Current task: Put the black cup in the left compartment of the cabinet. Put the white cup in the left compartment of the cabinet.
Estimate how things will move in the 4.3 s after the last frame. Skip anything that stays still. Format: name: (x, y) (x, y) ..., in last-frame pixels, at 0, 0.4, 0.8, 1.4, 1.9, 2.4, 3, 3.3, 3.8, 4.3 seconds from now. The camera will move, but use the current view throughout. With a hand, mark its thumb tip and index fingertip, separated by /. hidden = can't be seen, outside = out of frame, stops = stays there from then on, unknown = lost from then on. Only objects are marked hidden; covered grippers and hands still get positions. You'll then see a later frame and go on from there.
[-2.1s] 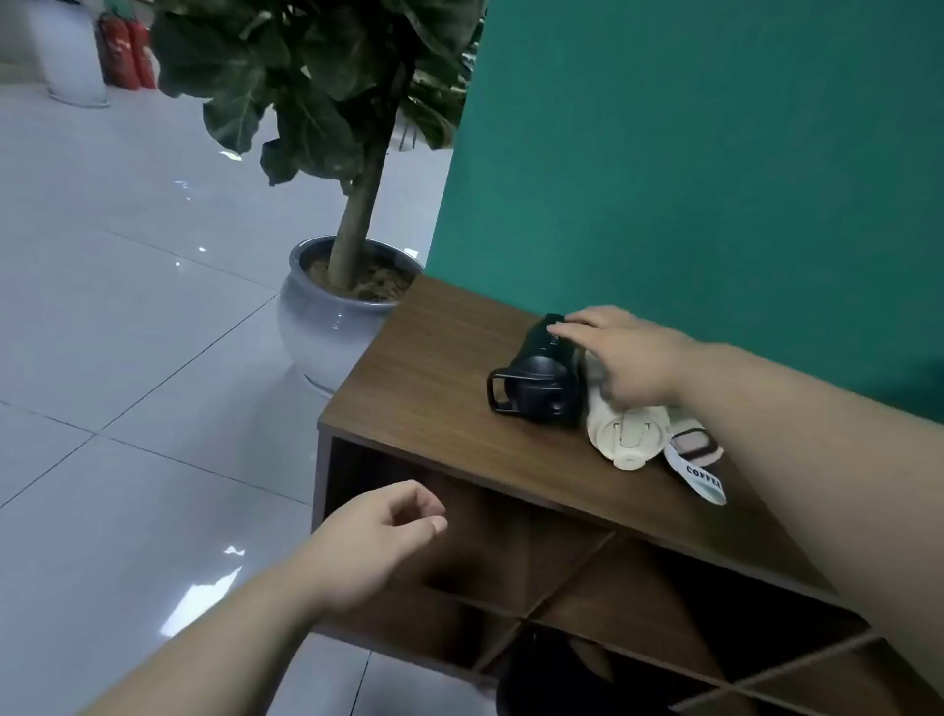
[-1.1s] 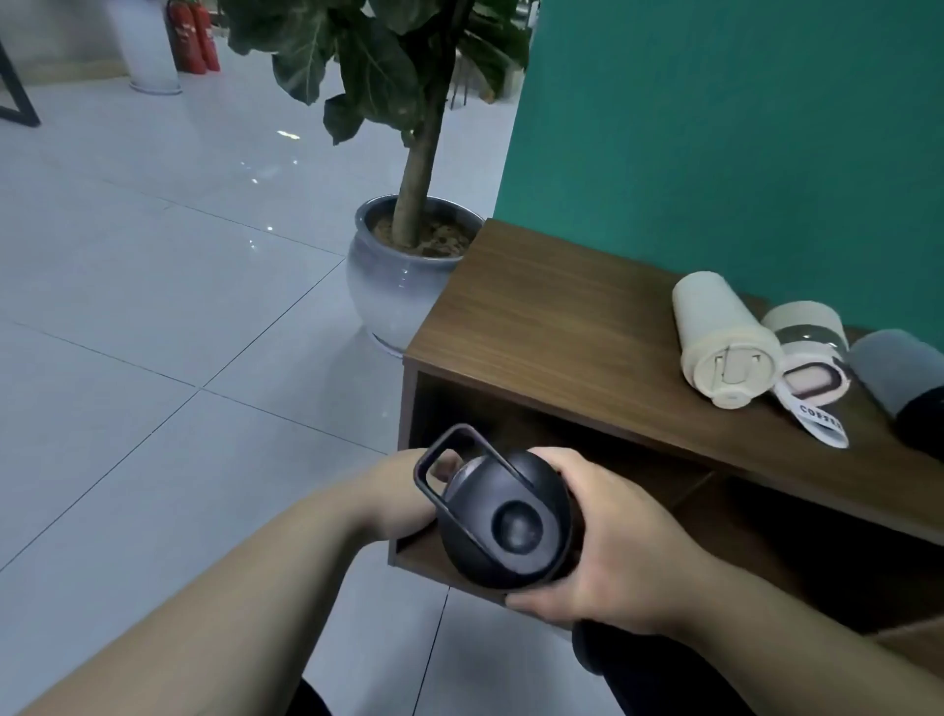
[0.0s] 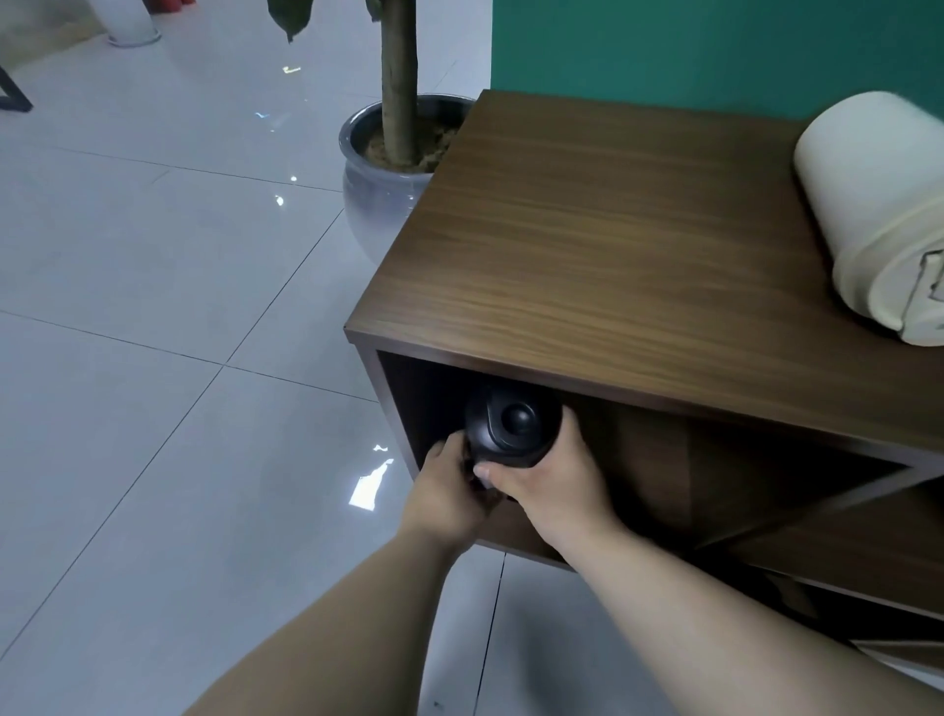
white cup with strap: (885, 207) (885, 207) (885, 207) (885, 207) (885, 207) (885, 207) (885, 207) (904, 176) (939, 565) outside
left hand: (501, 478)/(488, 451) (506, 491)/(486, 452) (492, 490)/(471, 437) (474, 487)/(466, 449) (474, 494)/(463, 442) (556, 536)/(525, 506) (706, 557)/(689, 507) (653, 537)/(638, 500) (597, 659)/(672, 506) outside
right hand: (473, 481)/(527, 418) (508, 492)/(520, 459) (517, 490)/(529, 464) (527, 499)/(519, 467) (536, 509)/(542, 456) (623, 540)/(595, 511) (841, 276)/outside (825, 233)/outside unknown

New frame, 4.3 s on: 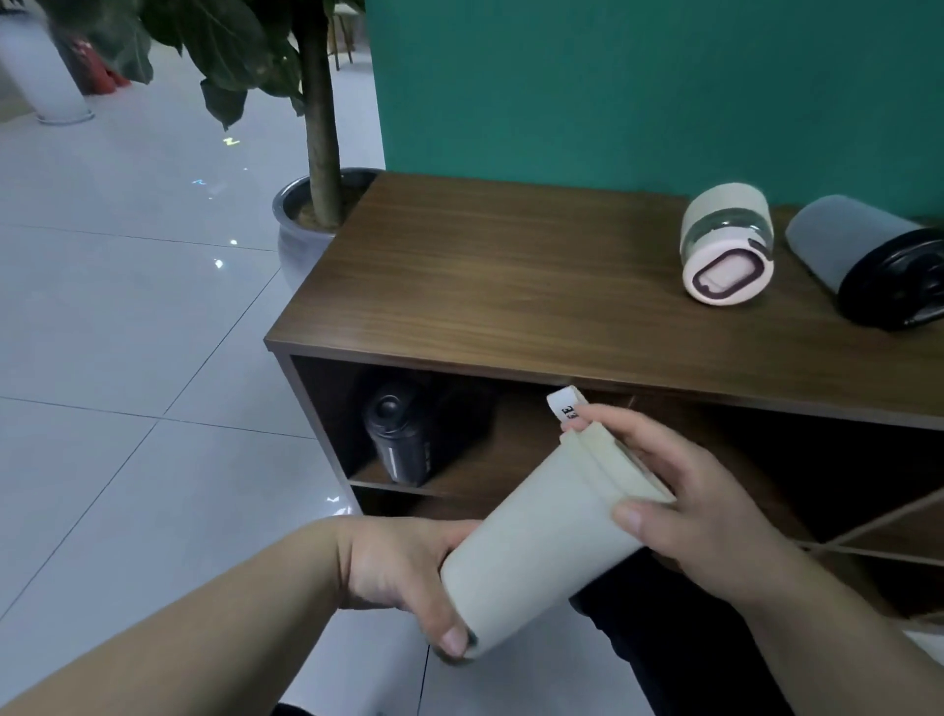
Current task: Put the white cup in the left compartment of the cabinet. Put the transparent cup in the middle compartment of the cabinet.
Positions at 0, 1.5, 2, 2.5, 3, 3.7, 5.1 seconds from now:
white cup with strap: (549, 539) (505, 434) stops
transparent cup with pink lid: (727, 245) (727, 245) (727, 245) (727, 245) (727, 245) (727, 245) (690, 482)
left hand: (451, 657)/(543, 578) (498, 502)/(476, 455) (497, 500)/(480, 456) (499, 501)/(481, 458) (500, 540)/(489, 508) (593, 475)/(603, 469) (686, 561)/(662, 481)
right hand: (613, 519)/(575, 422) (497, 462)/(505, 410) (498, 463)/(511, 404) (497, 462)/(514, 400) (518, 534)/(554, 442) (712, 315)/(821, 280) (696, 463)/(727, 418)

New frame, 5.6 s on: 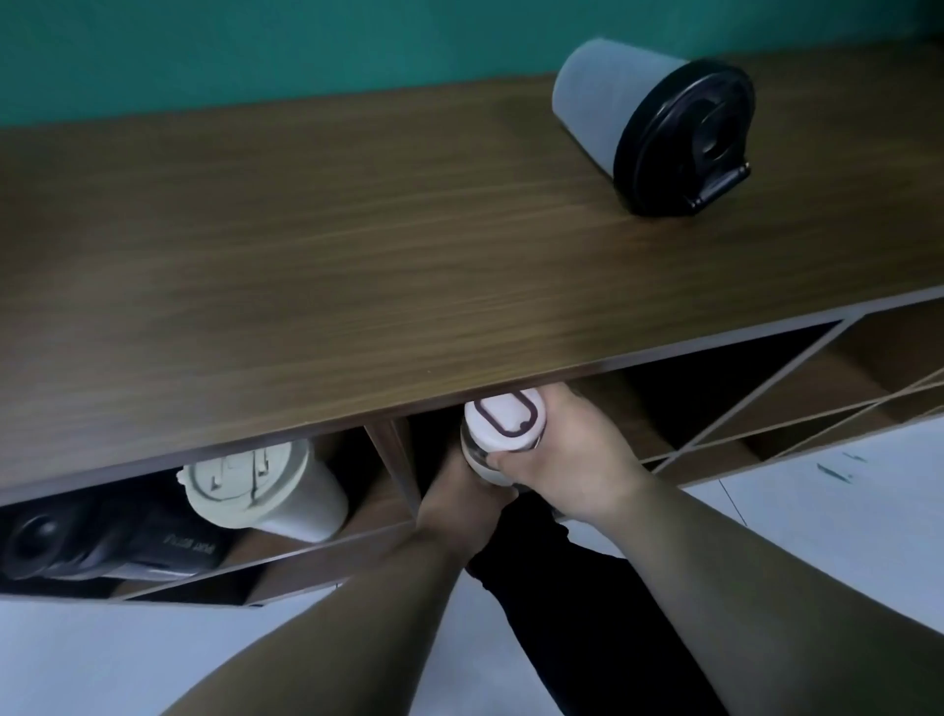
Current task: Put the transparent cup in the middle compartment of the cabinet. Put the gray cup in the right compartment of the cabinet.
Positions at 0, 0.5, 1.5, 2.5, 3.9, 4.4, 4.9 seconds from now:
gray cup with black lid: (653, 126) (653, 126) (653, 126) (653, 126) (718, 535) (644, 432) (619, 409)
left hand: (524, 466)/(514, 431) (519, 478)/(497, 432) (507, 484)/(497, 447) (559, 557)/(554, 521) (675, 634)/(623, 456) (656, 499)/(601, 416) (629, 463)/(581, 404)
right hand: (485, 460)/(504, 391) (482, 451)/(514, 391) (472, 452)/(526, 411) (665, 452)/(645, 439) (792, 628)/(777, 440) (625, 451)/(701, 365) (610, 444)/(625, 360)

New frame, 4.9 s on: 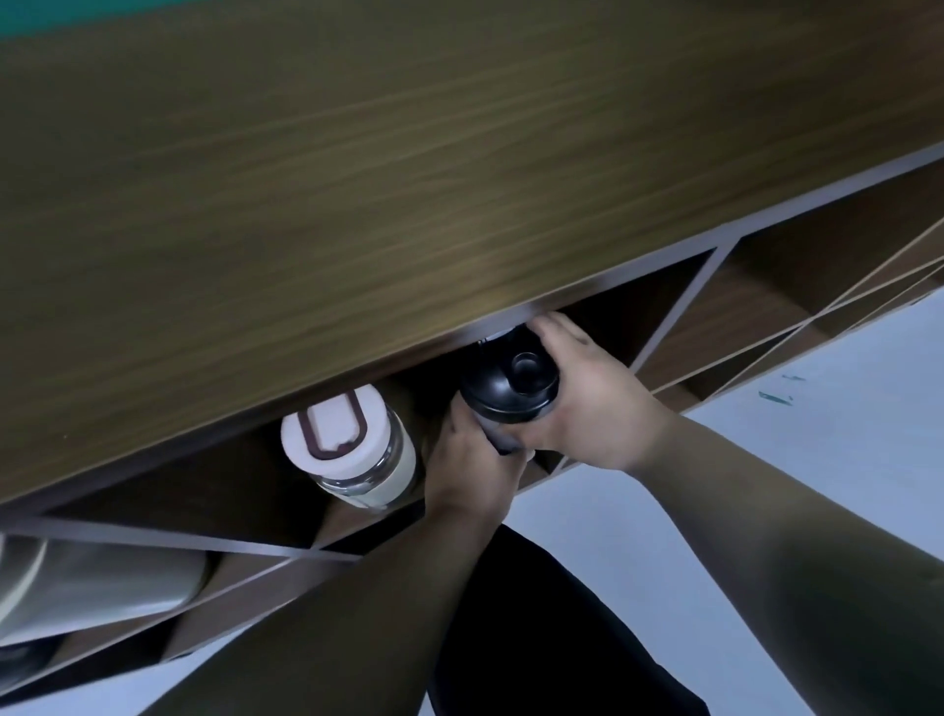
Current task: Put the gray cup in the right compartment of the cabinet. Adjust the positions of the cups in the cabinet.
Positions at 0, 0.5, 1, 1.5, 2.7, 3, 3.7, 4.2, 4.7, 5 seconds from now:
transparent cup with pink lid: (351, 447) (351, 447) (351, 447) (351, 447) (351, 447) (351, 447) (345, 454) (340, 451) (341, 451) (330, 466)
gray cup with black lid: (507, 388) (515, 391) (513, 390) (516, 392) (530, 382) stops
left hand: (536, 443)/(477, 384) (532, 449)/(473, 389) (529, 449)/(481, 389) (518, 441)/(480, 386) (531, 469)/(459, 381) (455, 587)/(429, 513) (367, 556)/(306, 462) (357, 491)/(319, 447) (348, 486)/(325, 427) (346, 644)/(359, 587)
right hand: (492, 436)/(504, 330) (495, 433)/(514, 321) (493, 434)/(522, 314) (505, 457)/(540, 311) (505, 469)/(572, 318) (534, 565)/(538, 506) (278, 521)/(353, 383) (307, 477)/(291, 420) (301, 484)/(293, 418) (291, 528)/(303, 458)

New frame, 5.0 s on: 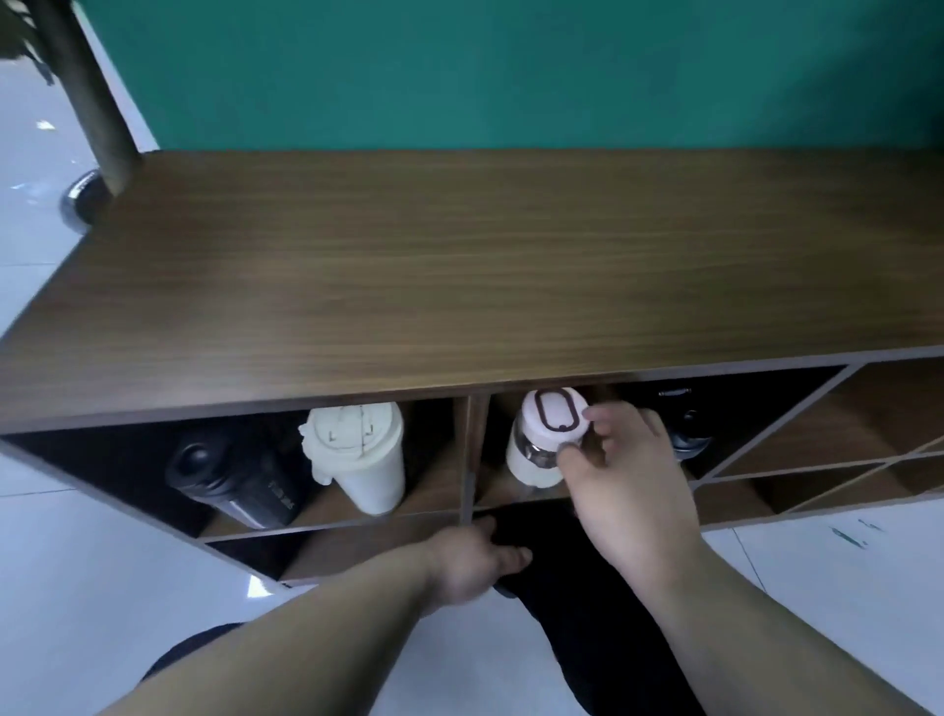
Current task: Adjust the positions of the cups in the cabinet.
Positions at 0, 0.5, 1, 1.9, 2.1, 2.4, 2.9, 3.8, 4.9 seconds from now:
black cup with loop handle: (233, 475) (233, 475) (233, 475) (233, 475) (233, 475) (233, 475) (273, 459) stops
left hand: (537, 556)/(519, 539) (376, 533)/(325, 489) (376, 501)/(339, 459) (387, 505)/(365, 457) (382, 530)/(363, 496) (277, 573)/(279, 556) (244, 521)/(212, 493) (236, 502)/(221, 500) (239, 506)/(219, 507)
right hand: (566, 453)/(571, 418) (338, 515)/(403, 410) (319, 474)/(377, 407) (309, 486)/(369, 405) (317, 497)/(370, 406) (234, 576)/(246, 498) (169, 510)/(275, 406) (182, 492)/(262, 407) (187, 495)/(262, 406)

